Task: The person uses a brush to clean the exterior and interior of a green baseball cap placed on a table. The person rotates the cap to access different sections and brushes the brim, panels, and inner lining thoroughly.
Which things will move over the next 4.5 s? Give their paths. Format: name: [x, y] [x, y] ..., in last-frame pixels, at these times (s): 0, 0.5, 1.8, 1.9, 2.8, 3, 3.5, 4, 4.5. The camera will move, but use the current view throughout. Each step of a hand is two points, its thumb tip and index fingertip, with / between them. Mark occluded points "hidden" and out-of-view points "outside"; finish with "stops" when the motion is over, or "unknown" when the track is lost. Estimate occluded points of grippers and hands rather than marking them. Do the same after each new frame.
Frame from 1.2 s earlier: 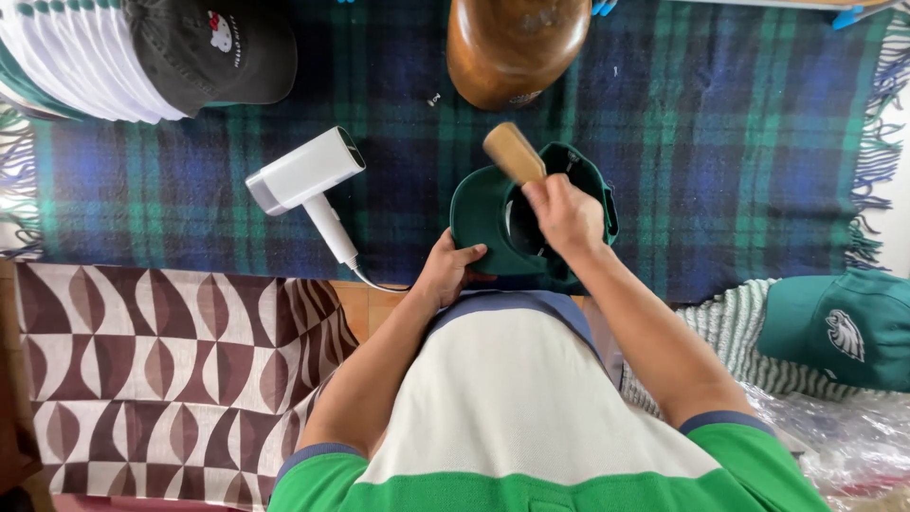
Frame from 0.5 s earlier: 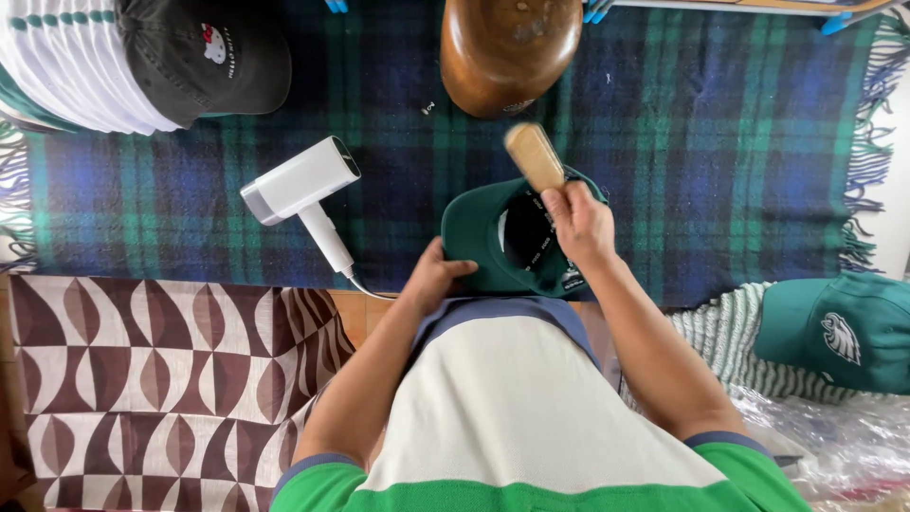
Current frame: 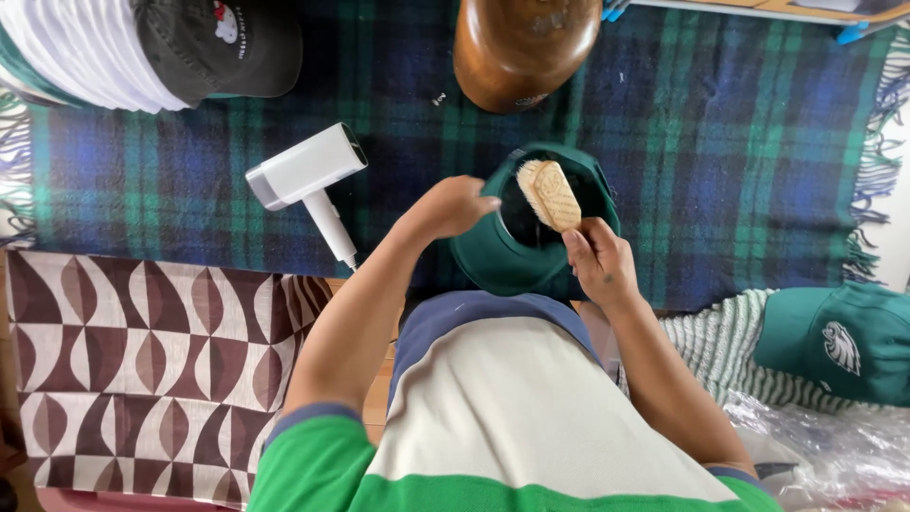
green baseball cap: [532, 220] [469, 168] [474, 158] [468, 163] [501, 180] [498, 177] [522, 181] [518, 172] [503, 186]
wooden cleaning brush: [552, 199] [520, 210] [513, 251] [571, 212] [559, 191] [545, 186] [505, 206] [521, 194] [540, 184]
left hand: [495, 198]/[480, 189] [450, 207]/[449, 208] [459, 203]/[460, 202] [456, 208]/[456, 203] [483, 228]/[487, 219] [485, 248]/[486, 231] [486, 249]/[491, 236] [481, 222]/[465, 196] [479, 226]/[462, 195]
right hand: [568, 230]/[569, 240] [532, 234]/[549, 247] [526, 271]/[542, 278] [571, 240]/[582, 247] [564, 222]/[579, 233] [549, 216]/[569, 217] [511, 232]/[507, 214] [532, 227]/[532, 217] [552, 217]/[557, 202]

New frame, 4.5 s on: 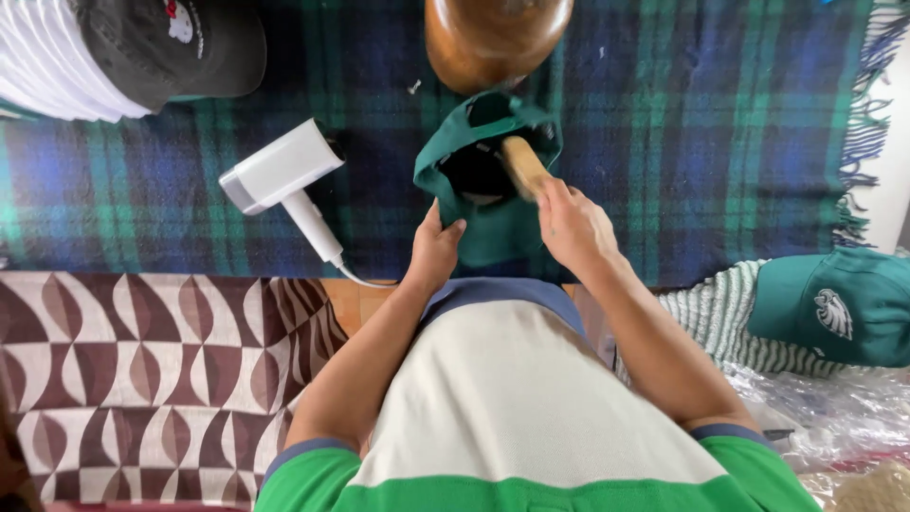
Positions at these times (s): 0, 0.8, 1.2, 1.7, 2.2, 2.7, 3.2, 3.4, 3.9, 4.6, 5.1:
green baseball cap: [488, 174] [495, 162] [488, 180] [508, 164] [486, 172] [483, 169] [497, 172] [500, 173] [509, 174] [513, 178] [501, 192]
wooden cleaning brush: [526, 169] [487, 196] [519, 185] [491, 182] [526, 166] [496, 172] [479, 191] [535, 157] [485, 192] [479, 195] [541, 179]
left hand: [466, 217]/[447, 185] [449, 205]/[441, 186] [467, 224]/[452, 205] [465, 219]/[460, 216] [455, 216]/[453, 210] [448, 220]/[446, 213] [450, 220]/[449, 222] [443, 216]/[444, 218] [458, 203]/[450, 205] [453, 200]/[447, 201] [455, 207]/[452, 210]
right hand: [540, 203]/[544, 187] [503, 225]/[508, 212] [532, 217]/[536, 197] [504, 219]/[504, 195] [545, 204]/[540, 173] [516, 213]/[516, 179] [497, 212]/[499, 204] [544, 188]/[548, 172] [506, 229]/[504, 212] [499, 232]/[495, 213] [558, 197]/[560, 181]

